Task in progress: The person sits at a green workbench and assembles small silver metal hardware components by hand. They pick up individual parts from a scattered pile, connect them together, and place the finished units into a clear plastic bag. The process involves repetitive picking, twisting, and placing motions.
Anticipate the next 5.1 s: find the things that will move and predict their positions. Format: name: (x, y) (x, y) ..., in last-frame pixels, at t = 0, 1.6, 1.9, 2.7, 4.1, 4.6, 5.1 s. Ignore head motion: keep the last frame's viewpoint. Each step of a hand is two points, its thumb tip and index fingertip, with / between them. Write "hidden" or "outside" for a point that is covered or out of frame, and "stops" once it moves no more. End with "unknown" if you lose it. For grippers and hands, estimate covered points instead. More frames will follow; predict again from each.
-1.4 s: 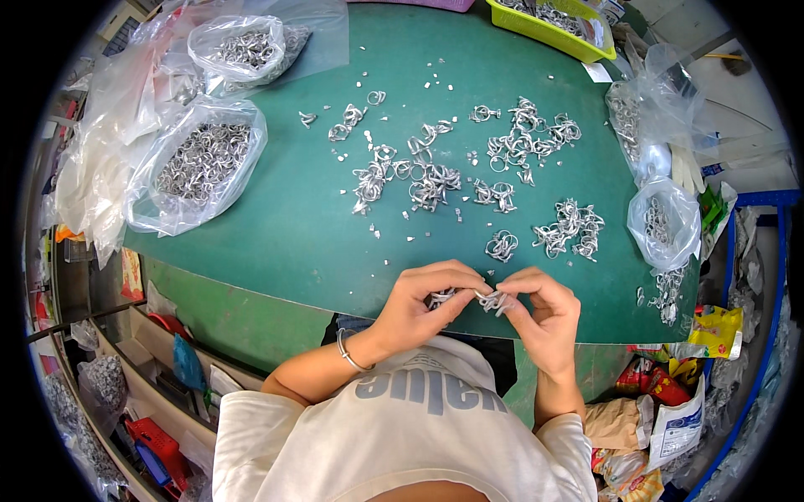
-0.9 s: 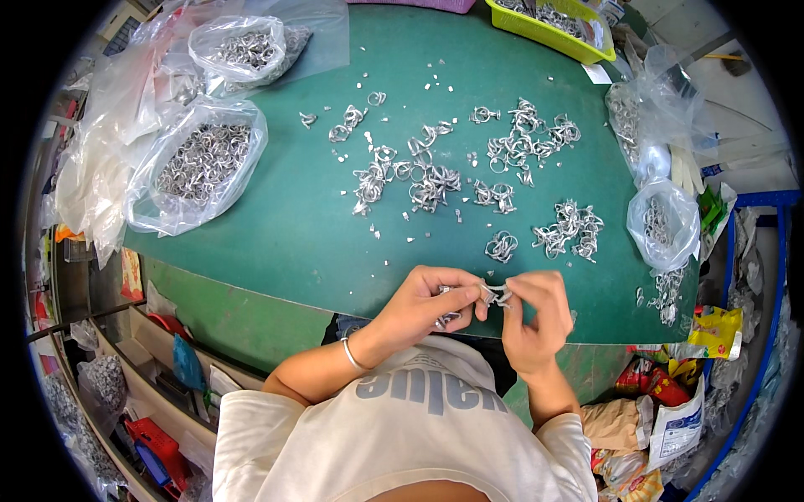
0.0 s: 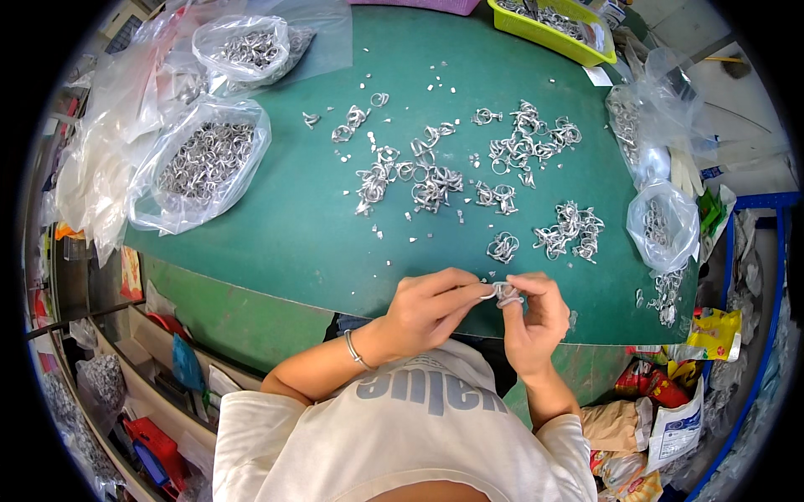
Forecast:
handful of silver metal rings: hidden (425, 299) (437, 304) (441, 279) (434, 291) (426, 295) (436, 282)
small tangle of silver rings: (506, 295) (478, 300) (483, 287) (480, 286) (485, 284) (478, 290) (481, 279)
left hand: (465, 298)/(486, 286) (459, 286)/(472, 278) (459, 274)/(474, 257) (470, 287)/(476, 285) (464, 294)/(469, 285) (457, 289)/(464, 276) (464, 284)/(474, 277)
right hand: (508, 295)/(510, 282) (481, 309)/(477, 301) (484, 301)/(491, 293) (481, 304)/(486, 296) (491, 292)/(497, 278) (482, 299)/(491, 293) (489, 297)/(491, 288)

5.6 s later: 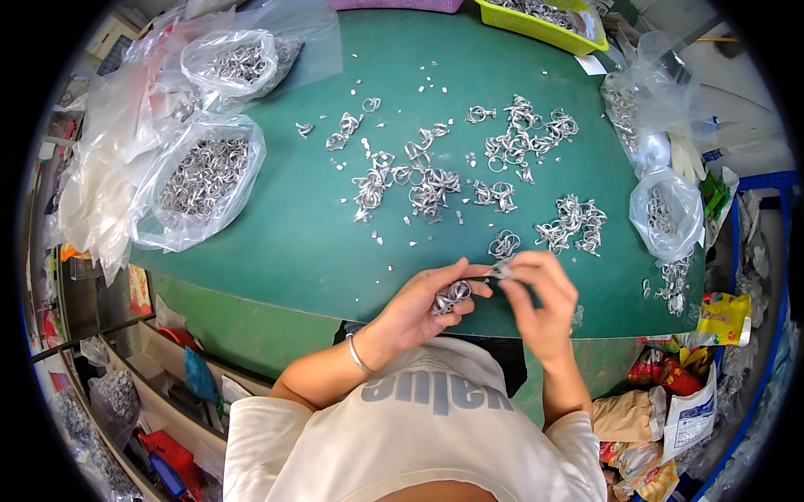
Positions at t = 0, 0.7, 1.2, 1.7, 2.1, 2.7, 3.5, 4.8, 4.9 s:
handful of silver metal rings: (451, 296) (455, 282) (448, 286) (450, 296) (452, 294) (442, 287) (439, 283) (443, 264) (444, 264)
left hand: (461, 258)/(486, 269) (458, 250)/(485, 246) (454, 263)/(483, 259) (462, 264)/(476, 276) (459, 260)/(469, 280) (456, 261)/(469, 270) (453, 248)/(469, 229) (453, 216)/(480, 217) (442, 225)/(476, 226)
right hand: (505, 281)/(510, 274) (488, 276)/(488, 256) (548, 209)/(550, 198) (501, 217)/(508, 200) (498, 174)/(511, 128) (583, 171)/(595, 167) (478, 166)/(480, 158) (494, 225)/(490, 208) (500, 190)/(498, 171)

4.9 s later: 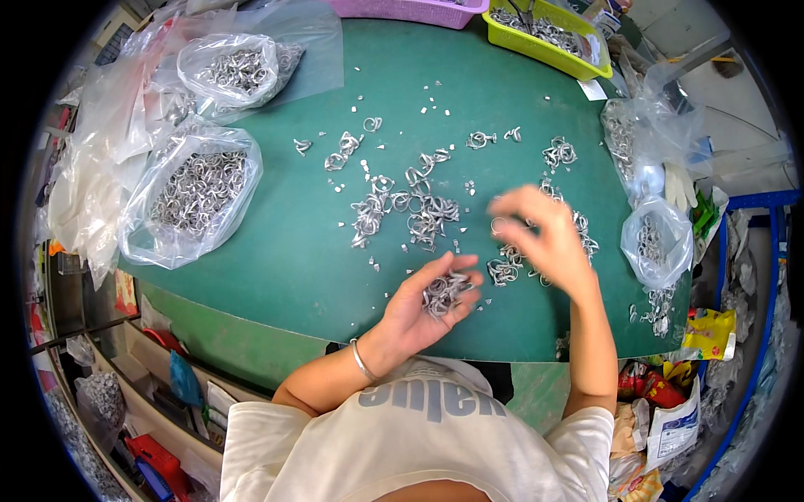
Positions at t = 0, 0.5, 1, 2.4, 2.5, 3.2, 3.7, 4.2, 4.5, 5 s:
handful of silver metal rings: (443, 294) (444, 291) (448, 308) (458, 313) (460, 318) (451, 314) (451, 317) (463, 306) (453, 293) (446, 296)
clump of silver rings: (560, 152) (560, 152) (560, 152) (540, 175) (550, 165) (547, 195) (532, 224) (514, 258) (501, 280) (493, 286)
left hand: (443, 255)/(476, 257) (447, 254)/(472, 252) (456, 275)/(469, 276) (465, 283)/(484, 290) (470, 282)/(483, 302) (460, 276)/(467, 299) (466, 285)/(481, 281) (477, 278)/(493, 263) (476, 287)/(480, 263) (473, 289)/(476, 259)
right hand: (502, 223)/(501, 203) (489, 223)/(483, 211) (520, 261)/(522, 247) (532, 184)/(536, 156) (542, 175)/(545, 152) (549, 185)/(543, 169) (566, 185)/(559, 173) (544, 263)/(535, 240) (511, 281)/(506, 258) (510, 293)/(507, 284)

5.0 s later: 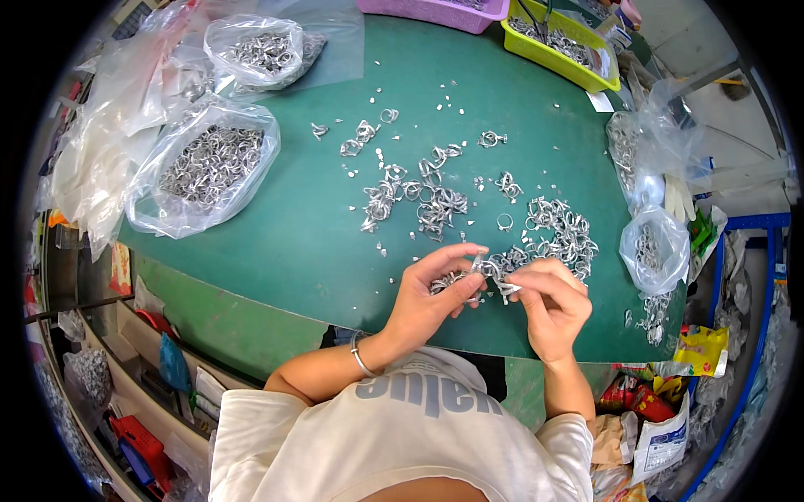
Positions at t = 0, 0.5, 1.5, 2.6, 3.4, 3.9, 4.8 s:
handful of silver metal rings: (450, 284) (448, 289) (460, 299) hidden hidden hidden hidden
large bunch of silver rings: (569, 242) (569, 242) (569, 242) (569, 242) (563, 251) (616, 238) (611, 252)
left hand: (477, 277)/(480, 249) (478, 289)/(483, 256) (462, 271)/(488, 266) (222, 24)/(227, 16) (243, 35)/(266, 11) (492, 260)/(538, 225) (470, 185)/(500, 170)
right hand: (513, 283)/(510, 272) (495, 302)/(497, 261) (496, 277)/(481, 265) (546, 276)/(543, 268) (551, 263)/(570, 232) (627, 236)/(618, 224) (549, 242)/(552, 229)

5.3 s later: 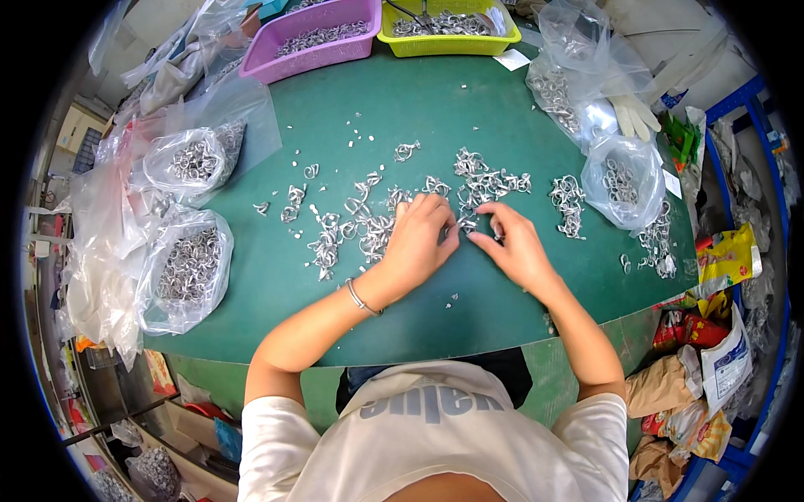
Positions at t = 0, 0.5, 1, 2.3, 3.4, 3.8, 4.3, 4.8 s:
few linked silver rings: (466, 223) (464, 239) (455, 272) (456, 272) (422, 309) (405, 291) (419, 299) (445, 273)
tangled cluster of silver rings: (516, 182) (516, 182) (516, 182) (516, 182) (526, 206) (529, 215) (506, 238) (494, 265)
left hand: (453, 233)/(449, 227) (450, 250)/(453, 243) (461, 266)/(466, 238) (463, 279)/(466, 252) (450, 271)/(473, 280) (413, 246)/(464, 249) (449, 269)/(464, 263) (479, 264)/(479, 256)
right hand: (478, 232)/(482, 213) (480, 248)/(479, 231) (484, 259)/(477, 248) (497, 258)/(491, 268) (495, 212)/(502, 167) (531, 199)/(528, 199) (518, 248)/(508, 211) (495, 280)/(491, 237)

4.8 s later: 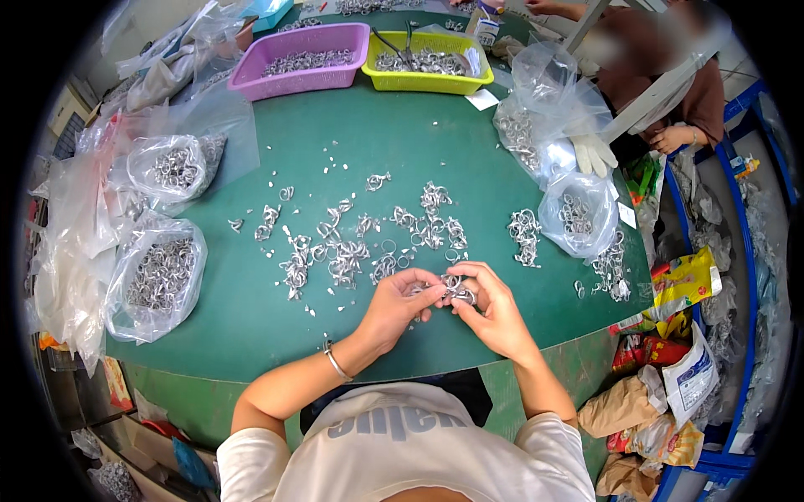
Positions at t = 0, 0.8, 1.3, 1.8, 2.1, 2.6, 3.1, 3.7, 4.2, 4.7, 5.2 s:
few linked silver rings: (416, 290) (422, 289) (427, 290) (420, 305) (421, 309) (412, 289) (408, 289) (406, 283) hidden hidden hidden
tangled cluster of silver rings: (456, 289) (456, 279) (453, 278) (452, 289) (455, 291) (443, 284) (447, 281) (450, 277) (448, 272) (453, 285) (444, 300)
left hand: (441, 289)/(441, 281) (440, 293)/(448, 271) (436, 290)/(448, 278) (426, 276)/(445, 286) (428, 280)/(445, 288) (435, 290)/(442, 275) (433, 294)/(437, 275) (425, 282)/(437, 268) (422, 280)/(432, 271) (437, 280)/(442, 271) (452, 287)/(456, 286)
right hand: (456, 304)/(453, 264) (476, 274)/(466, 265) (472, 279)/(471, 272) (472, 280)/(459, 278) (475, 276)/(467, 275) (457, 284)/(448, 266) (463, 284)/(458, 265) (477, 269)/(467, 267) (482, 264)/(474, 259) (473, 273)/(463, 270) (465, 286)/(459, 280)

